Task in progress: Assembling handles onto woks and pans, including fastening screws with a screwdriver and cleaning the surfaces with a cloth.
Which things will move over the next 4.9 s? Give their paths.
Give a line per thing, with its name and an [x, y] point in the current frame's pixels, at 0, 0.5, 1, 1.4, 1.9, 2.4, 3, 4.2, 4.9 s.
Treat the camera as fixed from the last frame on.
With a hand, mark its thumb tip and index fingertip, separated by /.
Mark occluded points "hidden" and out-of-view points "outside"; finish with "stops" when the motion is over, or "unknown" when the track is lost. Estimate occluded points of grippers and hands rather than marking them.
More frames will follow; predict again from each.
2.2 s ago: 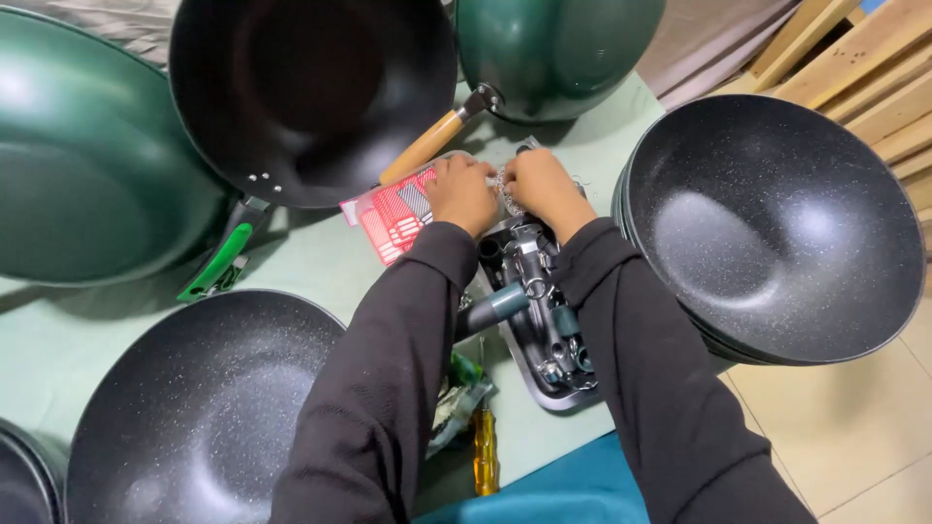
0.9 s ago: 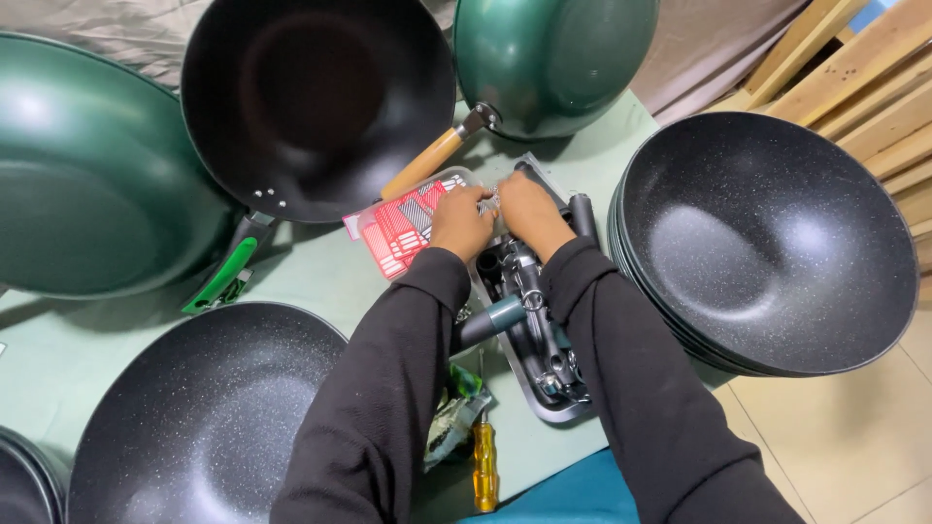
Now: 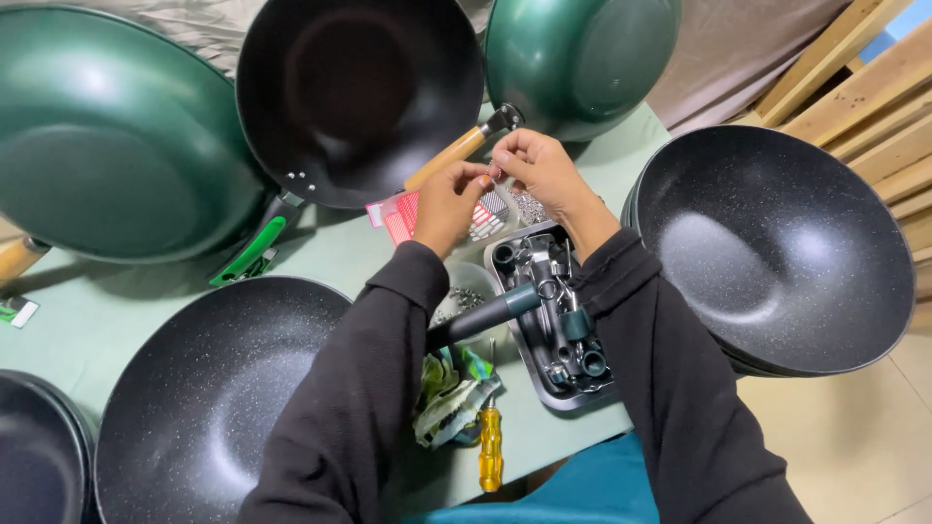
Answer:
red striped hang tag: hidden [467, 215] [457, 198] [471, 216] [445, 174] [395, 290] [417, 391] [411, 413] [397, 411]
small silver ball chain: [494, 175] [466, 194] hidden hidden hidden hidden hidden hidden [395, 370]
left hand: [486, 180]/[491, 171] [453, 197]/[457, 195] [466, 220]/[468, 221] [467, 218]/[470, 217] [432, 182]/[413, 176] [375, 283]/[356, 259] [409, 372]/[420, 353] [403, 378]/[418, 361] [395, 381]/[391, 337]
right hand: [496, 153]/[495, 153] [488, 194]/[473, 195] [477, 222]/[488, 218] [480, 219]/[488, 220] [475, 192]/[477, 186] [464, 267]/[445, 269] [429, 360]/[414, 340] [420, 367]/[418, 361] [405, 363]/[406, 364]

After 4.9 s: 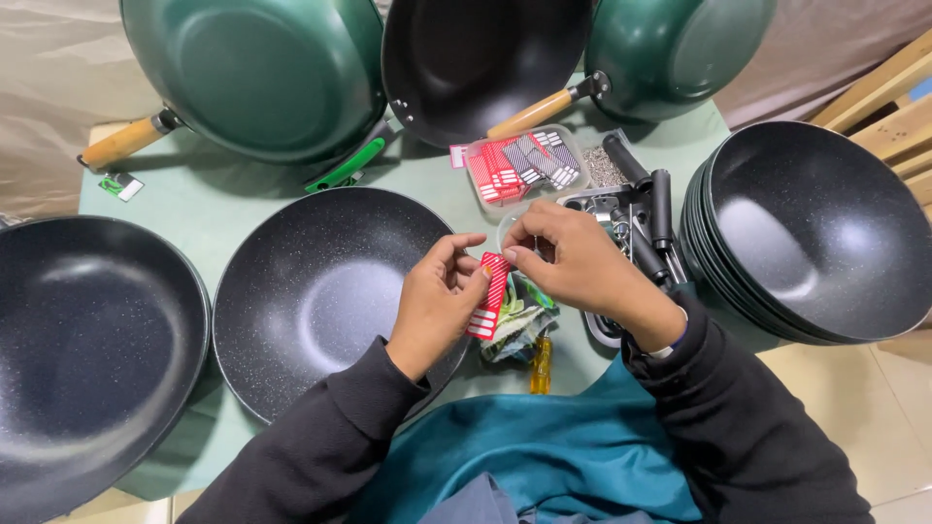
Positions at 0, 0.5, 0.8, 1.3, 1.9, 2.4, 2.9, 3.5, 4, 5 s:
red striped hang tag: [488, 297] [489, 301] [489, 303] [489, 304] [490, 306] [491, 306] [497, 311] [472, 271] [477, 273] [480, 269]
left hand: [485, 275]/[485, 240] [487, 280]/[486, 246] [487, 281]/[487, 246] [489, 282]/[489, 251] [488, 285]/[490, 252] [490, 276]/[494, 253] [496, 275]/[504, 272] [457, 253]/[464, 258] [469, 258]/[472, 264] [502, 273]/[493, 246]
right hand: [510, 253]/[509, 255] [505, 257]/[506, 258] [509, 256]/[510, 259] [510, 259]/[513, 261] [509, 262]/[512, 263] [509, 271]/[513, 269] [503, 271]/[505, 272] [519, 258]/[511, 251] [496, 264]/[484, 250] [493, 261]/[489, 253]

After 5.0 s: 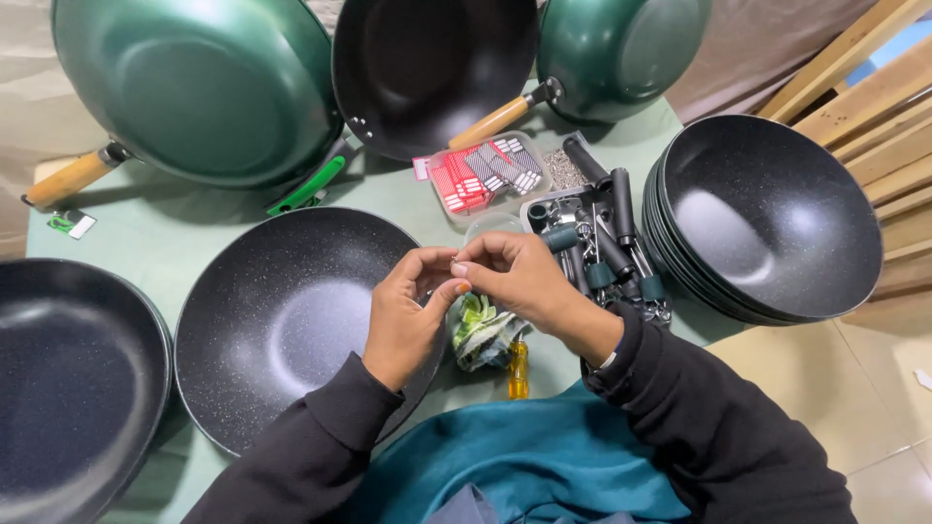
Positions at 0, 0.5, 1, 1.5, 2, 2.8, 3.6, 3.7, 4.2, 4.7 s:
red striped hang tag: [447, 279] [448, 277] [444, 291] [458, 315] [465, 310] [545, 257] [568, 248] [575, 239] [628, 173] [592, 232]
left hand: [468, 281]/[457, 255] [460, 279]/[462, 268] [460, 286]/[466, 269] [461, 291]/[469, 293] [470, 283]/[480, 279] [546, 250]/[552, 230] [577, 226]/[575, 200] [575, 220]/[577, 201] [593, 223]/[596, 203] [580, 204]/[584, 203]
right hand: [459, 269]/[455, 262] [470, 267]/[466, 261] [484, 267]/[472, 263] [489, 271]/[483, 268] [486, 288]/[475, 283] [569, 243]/[561, 242] [599, 215]/[597, 214] [599, 214]/[598, 212] [612, 194]/[616, 196] [619, 220]/[616, 205]

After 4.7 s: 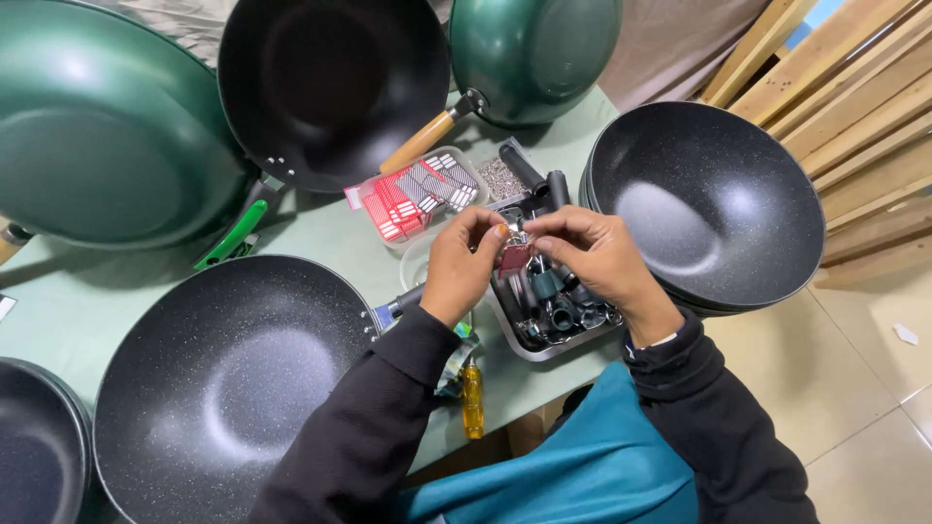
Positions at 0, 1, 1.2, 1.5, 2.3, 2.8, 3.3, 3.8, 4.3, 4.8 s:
red striped hang tag: [514, 258] [519, 281] [522, 275] [519, 286] [513, 272] [512, 282] [512, 285] [514, 290] [517, 290] [512, 283]
small silver ball chain: [517, 236] [525, 241] [524, 243] [521, 241] [511, 240] [520, 247] [522, 253] stops
left hand: [500, 228]/[505, 226] [517, 240]/[523, 236] [519, 246]/[523, 242] [516, 244]/[520, 239] [490, 225]/[497, 222] [510, 246]/[513, 241] [510, 250]/[510, 249] [517, 252]/[516, 250] [514, 255]/[514, 253] [511, 245]/[511, 247]
right hand: [537, 243]/[530, 229] [530, 244]/[531, 236] [528, 247]/[530, 238] [523, 250]/[527, 238] [531, 251]/[529, 248] [526, 256]/[524, 251] [529, 264]/[529, 257] [525, 266]/[524, 254] [529, 271]/[530, 259] [529, 274]/[528, 265]

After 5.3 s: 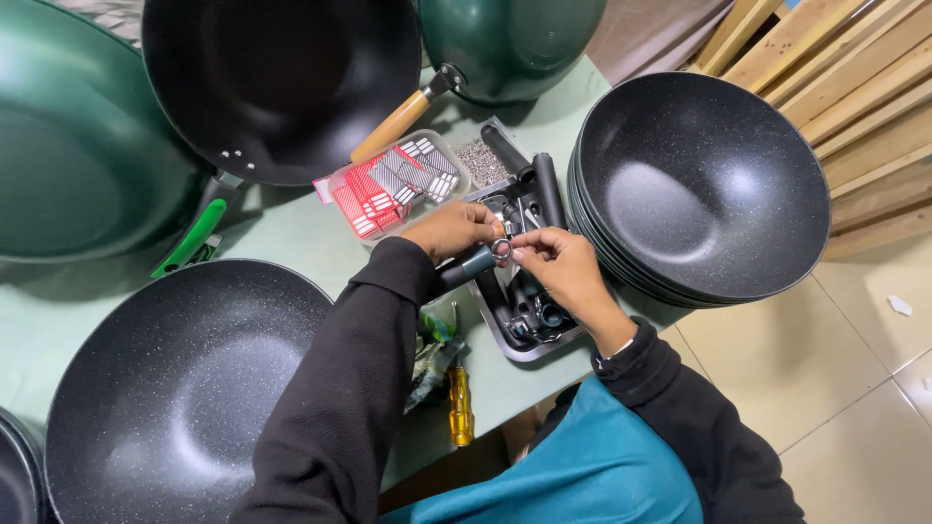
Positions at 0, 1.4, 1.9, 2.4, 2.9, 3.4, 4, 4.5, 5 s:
left hand: [494, 232]/[498, 230] [499, 226]/[501, 221] [504, 244]/[504, 240] [514, 245]/[501, 249] [498, 241]/[497, 245] [507, 240]/[500, 243] [507, 244]/[503, 246] [505, 241]/[507, 241] [496, 249]/[511, 245]
right hand: [514, 259]/[513, 245] [513, 249]/[507, 246] [510, 245]/[505, 244] [511, 247]/[506, 247] [536, 261]/[533, 253] [524, 269]/[517, 253] [509, 255]/[513, 254] [505, 243]/[513, 245] [507, 242]/[515, 242]

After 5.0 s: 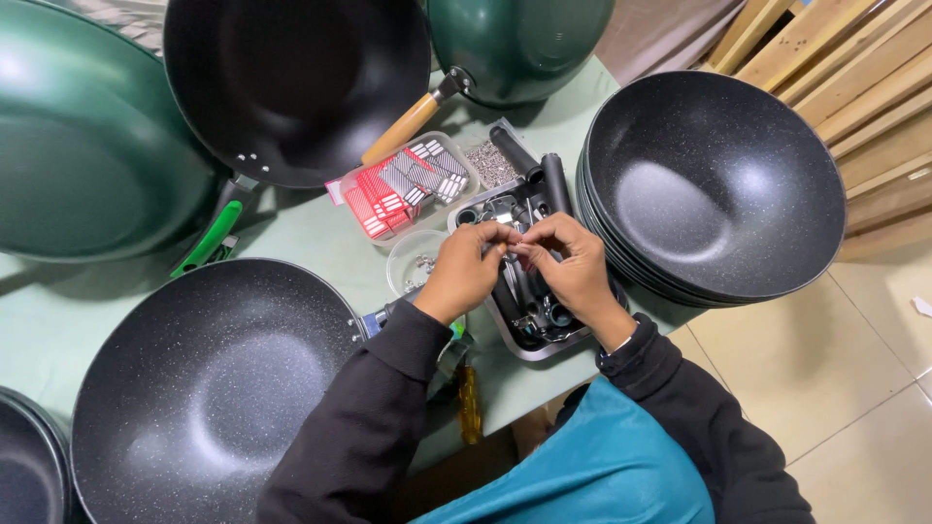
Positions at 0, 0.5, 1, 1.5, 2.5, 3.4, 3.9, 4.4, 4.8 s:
red striped hang tag: hidden hidden hidden hidden [532, 286] hidden hidden [529, 266] [532, 271]
left hand: [503, 250]/[517, 246] [523, 255]/[522, 240] [519, 245]/[521, 244] [514, 247]/[512, 243] [516, 257]/[513, 254] [516, 275]/[514, 282] [523, 263]/[521, 260] [516, 240]/[514, 235] [511, 241]/[512, 236]
right hand: [513, 243]/[521, 243] [518, 239]/[529, 233] [525, 238]/[531, 235] [521, 235]/[526, 224] [530, 247]/[527, 247] [508, 249]/[507, 250] [523, 243]/[522, 241] [522, 242]/[524, 224] [511, 243]/[517, 227]

